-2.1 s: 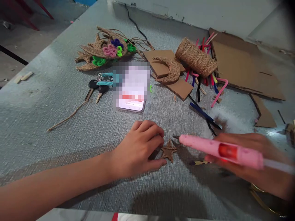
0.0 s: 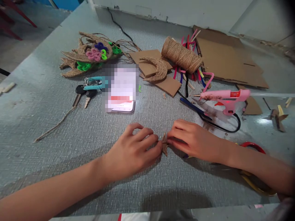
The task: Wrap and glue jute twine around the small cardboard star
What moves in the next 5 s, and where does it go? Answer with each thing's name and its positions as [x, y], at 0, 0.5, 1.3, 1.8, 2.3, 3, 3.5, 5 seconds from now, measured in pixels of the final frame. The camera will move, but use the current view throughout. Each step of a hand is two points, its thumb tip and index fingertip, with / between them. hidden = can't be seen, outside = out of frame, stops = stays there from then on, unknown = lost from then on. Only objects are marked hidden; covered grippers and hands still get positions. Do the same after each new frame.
small cardboard star with twine: [165, 145] [165, 146] [165, 145] [163, 148] [164, 148] [164, 148] [156, 142] [149, 141]
left hand: [160, 150]/[160, 145] [159, 149]/[161, 144] [158, 150]/[162, 146] [159, 149]/[161, 145] [159, 150]/[159, 147] [159, 151]/[161, 146] [161, 151]/[163, 135] [155, 170]/[164, 157]
right hand: [169, 141]/[168, 141] [166, 137]/[168, 137] [165, 136]/[167, 132] [165, 139]/[167, 132] [162, 138]/[166, 130] [161, 139]/[164, 126] [176, 111]/[171, 113] [174, 155]/[175, 156]

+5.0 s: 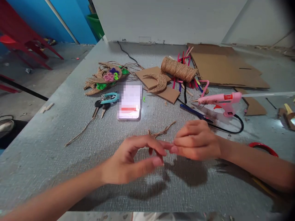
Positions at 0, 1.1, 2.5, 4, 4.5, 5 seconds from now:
small cardboard star with twine: [153, 138] [165, 143] stops
left hand: [158, 159]/[165, 151] [165, 157]/[156, 141] [162, 152]/[162, 143] [149, 123]/[157, 122] [144, 120]/[153, 122] [150, 133]/[135, 133]
right hand: [174, 151]/[176, 153] [168, 137]/[171, 131] [171, 152]/[169, 140] stops

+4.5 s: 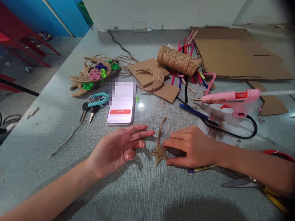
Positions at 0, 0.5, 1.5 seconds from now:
left hand: [134, 128]/[146, 128] [139, 146]/[124, 143] [130, 150]/[156, 151]
right hand: [168, 164]/[165, 147] [168, 164]/[165, 147] [176, 164]/[168, 158]

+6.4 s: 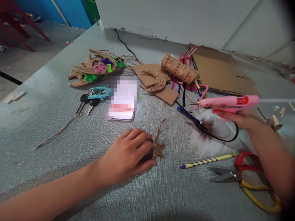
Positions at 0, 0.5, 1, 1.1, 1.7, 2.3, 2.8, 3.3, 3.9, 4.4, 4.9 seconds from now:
small cardboard star with twine: [158, 149] [157, 152] [159, 153] [159, 153] [156, 151] [157, 155] [149, 158] [159, 163] [157, 152] stops
left hand: [156, 161]/[152, 149] [156, 160]/[150, 150] [146, 149]/[144, 150] [147, 151]/[145, 151] [151, 151]/[148, 150] [153, 155]/[149, 153] [142, 147]/[153, 145] [150, 155]/[153, 152] [151, 148]/[147, 148] [149, 149]/[151, 149] [152, 148]/[153, 149]

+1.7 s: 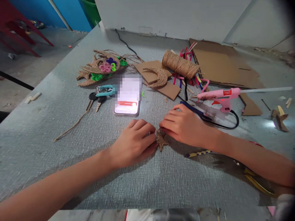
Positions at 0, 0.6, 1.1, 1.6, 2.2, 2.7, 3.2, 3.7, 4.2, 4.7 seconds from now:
small cardboard star with twine: [161, 141] [162, 145] [155, 148] [164, 152] [162, 142] stops
left hand: [156, 142]/[153, 141] [159, 144]/[155, 143] [148, 138]/[158, 137] [156, 145]/[158, 142] [156, 139]/[153, 139] [155, 139]/[156, 140] [157, 139]/[158, 140] [158, 138]/[158, 140] [157, 140]/[158, 141] [158, 140]/[158, 142]
right hand: [163, 127]/[163, 127] [167, 138]/[162, 137] [168, 136]/[163, 135] [166, 136]/[162, 136] [165, 141]/[161, 140] [165, 142]/[163, 140] [165, 140]/[163, 139] [165, 143]/[163, 140] [166, 141]/[164, 141] [167, 141]/[165, 140]

